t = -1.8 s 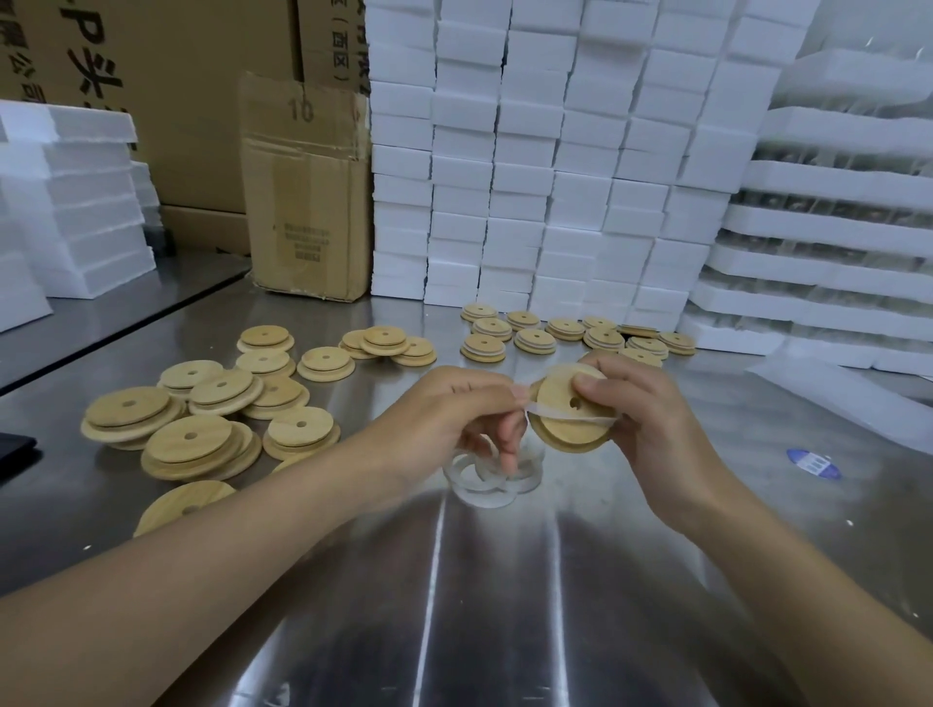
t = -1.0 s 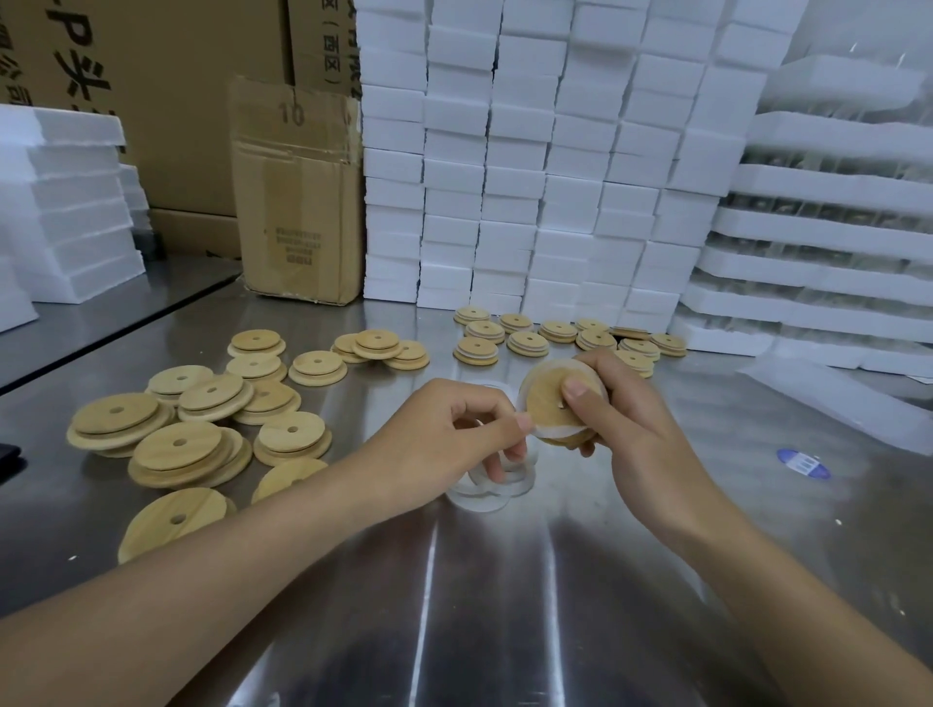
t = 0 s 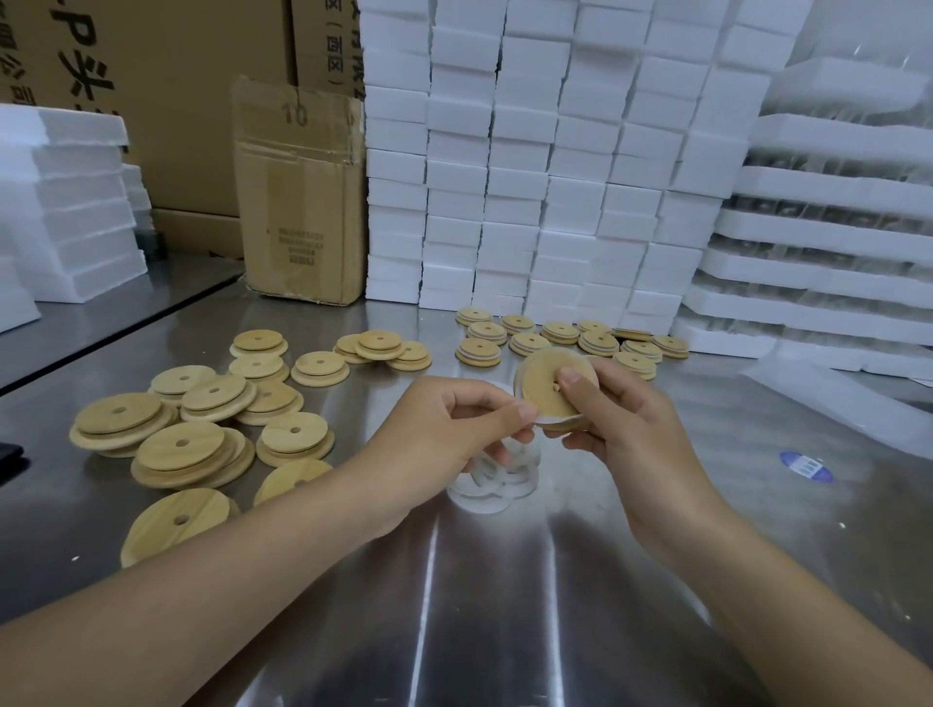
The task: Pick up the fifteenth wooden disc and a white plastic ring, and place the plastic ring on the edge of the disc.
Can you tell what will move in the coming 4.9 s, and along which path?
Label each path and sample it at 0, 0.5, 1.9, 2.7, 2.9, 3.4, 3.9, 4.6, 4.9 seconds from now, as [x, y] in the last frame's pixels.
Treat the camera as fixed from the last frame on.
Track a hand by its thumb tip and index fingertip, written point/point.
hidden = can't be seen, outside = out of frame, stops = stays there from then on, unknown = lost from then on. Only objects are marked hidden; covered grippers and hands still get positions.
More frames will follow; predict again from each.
wooden disc with center hole: [555, 388] [559, 390] [527, 407] [520, 422] [517, 423] [515, 407] [524, 398] [530, 410] [521, 386]
white plastic ring: [553, 392] [554, 401] [530, 403] [518, 426] [515, 427] [515, 404] [526, 393] [531, 405] [521, 383]
left hand: [526, 408]/[526, 431] [541, 433]/[542, 454] [511, 393]/[525, 376] [511, 412]/[508, 387] [513, 411]/[509, 391] [499, 390]/[491, 367] [502, 397]/[518, 366] [504, 406]/[537, 373] [503, 380]/[498, 331]
right hand: [568, 373]/[548, 376] [564, 376]/[555, 390] [535, 408]/[526, 362] [529, 424]/[536, 397] [525, 425]/[552, 411] [531, 406]/[551, 440] [543, 402]/[562, 390] [555, 383]/[554, 389] [544, 378]/[551, 355]

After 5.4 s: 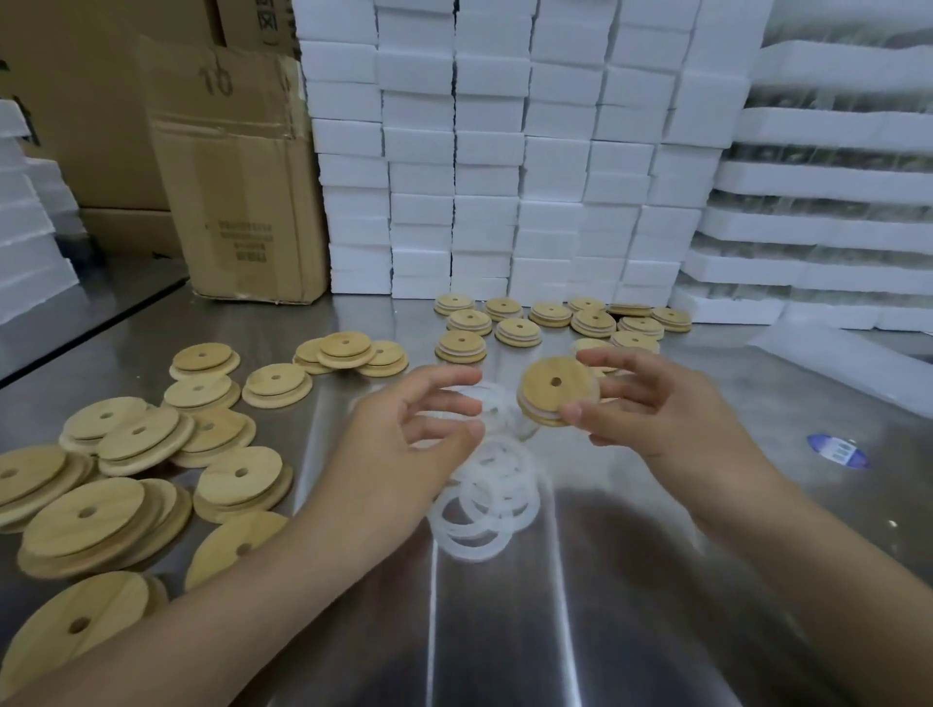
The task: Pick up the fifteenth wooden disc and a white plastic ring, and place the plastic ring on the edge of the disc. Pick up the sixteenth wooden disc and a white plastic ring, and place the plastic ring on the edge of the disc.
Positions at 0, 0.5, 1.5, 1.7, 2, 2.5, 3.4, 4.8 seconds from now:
wooden disc with center hole: [557, 389] [509, 355] stops
white plastic ring: [557, 395] [507, 361] stops
wooden disc with center hole: [345, 348] [345, 348] [356, 349] [347, 344] [390, 317] [453, 357] [448, 371] [458, 376]
white plastic ring: hidden hidden hidden hidden hidden hidden [500, 412] [534, 427]
left hand: [478, 428]/[482, 376] [463, 443]/[482, 424] [372, 359]/[386, 329] [367, 344]/[354, 318] [413, 331]/[397, 285] [486, 374]/[457, 315] [453, 368]/[452, 339] [458, 358]/[465, 342]
right hand: [562, 417]/[574, 365] [569, 440]/[567, 396] [566, 434]/[551, 402] [552, 424]/[531, 384] [540, 414]/[515, 381] [508, 415]/[478, 386] [518, 421]/[506, 420] [551, 411]/[546, 415]

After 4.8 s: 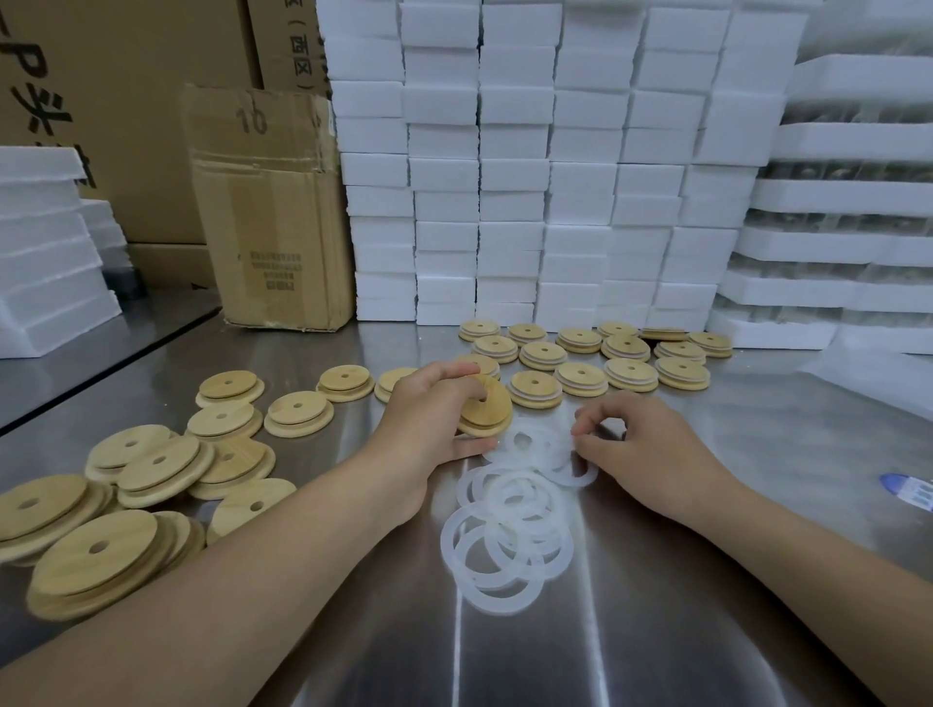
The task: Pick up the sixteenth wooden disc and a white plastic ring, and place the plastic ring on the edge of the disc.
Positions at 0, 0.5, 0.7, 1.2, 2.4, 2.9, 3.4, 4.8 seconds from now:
wooden disc with center hole: [483, 405] [532, 402] [536, 421] [537, 422] [542, 421] [541, 421] [539, 419] [530, 420]
white plastic ring: [564, 461] [522, 431] [533, 422] [534, 420] [540, 421] [541, 418] [539, 417] [530, 420]
left hand: [482, 386]/[490, 369] [529, 404]/[549, 358] [543, 425]/[561, 376] [526, 408]/[544, 382] [523, 404]/[528, 399] [515, 399]/[517, 402] [508, 398]/[514, 401] [502, 423]/[491, 426]
right hand: [582, 443]/[577, 448] [553, 406]/[549, 404] [558, 401]/[555, 400] [559, 402]/[554, 394] [569, 395]/[562, 400] [573, 392]/[569, 415] [575, 394]/[567, 414] [568, 426]/[571, 436]

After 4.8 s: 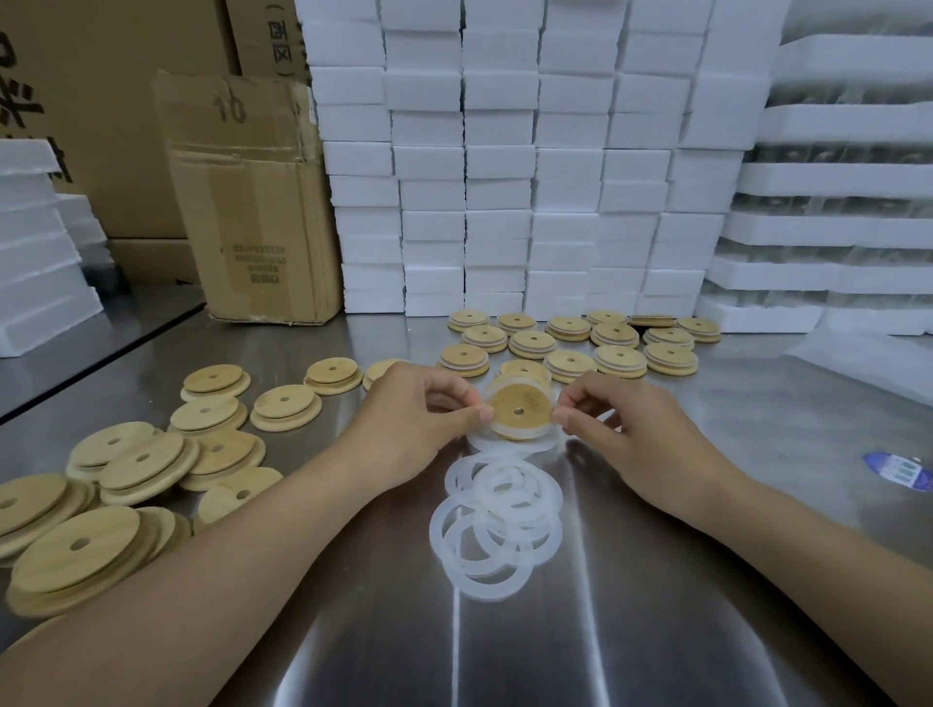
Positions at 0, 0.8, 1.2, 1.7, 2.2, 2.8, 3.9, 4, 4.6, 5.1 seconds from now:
left hand: [491, 412]/[480, 415] [498, 404]/[496, 399] [500, 405]/[496, 399] [500, 400]/[495, 397] [491, 406]/[488, 399] [489, 419]/[478, 420] [490, 413]/[477, 419] [490, 413]/[476, 419] [493, 407]/[478, 412] [499, 411]/[486, 418]
right hand: [557, 413]/[560, 423] [556, 409]/[562, 418] [561, 393]/[563, 404] [558, 398]/[560, 413] [555, 402]/[560, 419] [556, 430]/[555, 433] [545, 431]/[551, 438] [547, 430]/[550, 435] [538, 427]/[550, 436] [529, 420]/[545, 392]

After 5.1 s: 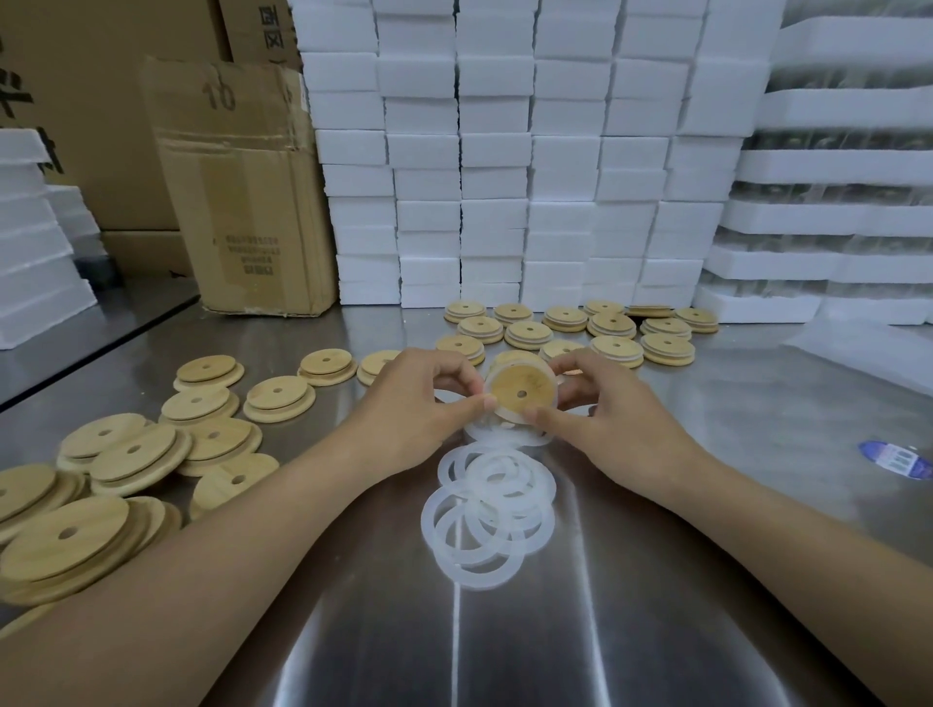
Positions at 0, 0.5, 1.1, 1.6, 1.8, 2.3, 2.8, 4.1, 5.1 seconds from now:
wooden disc with center hole: [522, 392] [513, 397] [525, 379] [533, 360] [534, 364] [546, 375] [545, 370] [537, 374] [554, 375]
white plastic ring: [520, 389] [514, 394] [525, 376] [533, 357] [535, 361] [547, 378] [546, 373] [538, 376] [555, 377]
left hand: [493, 401]/[479, 409] [484, 415]/[472, 419] [497, 398]/[492, 413] [503, 387]/[500, 395] [511, 393]/[507, 402] [524, 400]/[519, 410] [525, 398]/[524, 406] [514, 390]/[511, 344] [430, 311]/[443, 298]
right hand: [523, 410]/[539, 382] [526, 419]/[519, 402] [536, 406]/[533, 393] [542, 379]/[540, 376] [538, 391]/[538, 377] [542, 377]/[528, 371] [537, 375]/[525, 364] [547, 375]/[531, 367] [588, 403]/[584, 365]

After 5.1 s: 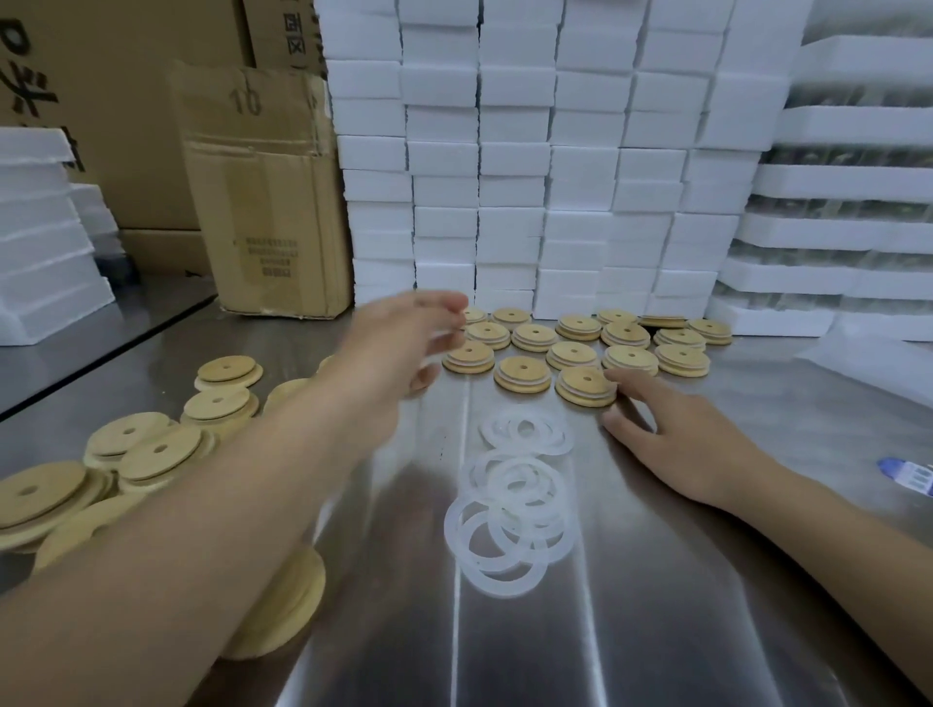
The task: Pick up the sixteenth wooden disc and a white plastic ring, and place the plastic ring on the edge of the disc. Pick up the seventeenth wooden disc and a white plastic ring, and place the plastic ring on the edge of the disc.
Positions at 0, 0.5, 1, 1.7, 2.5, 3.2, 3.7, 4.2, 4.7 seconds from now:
wooden disc with center hole: [404, 374] [404, 374] [430, 378] [421, 412] [519, 361] [548, 417] stops
white plastic ring: hidden [536, 431] [534, 431] [547, 414] [552, 415] [541, 414] stops
left hand: [453, 318]/[466, 306] [359, 395]/[363, 367] [410, 384]/[397, 378] [448, 393]/[438, 377] [527, 362]/[522, 330] [536, 412]/[562, 370] [530, 392]/[528, 389] [530, 398]/[521, 399] [522, 401]/[512, 401]
right hand: [605, 413]/[601, 375] [578, 427]/[558, 399] [561, 442]/[555, 444] [584, 398]/[578, 404] [603, 387]/[595, 394] [570, 381]/[566, 391] [576, 381]/[572, 391] [573, 381]/[570, 389] [579, 391]/[578, 406]

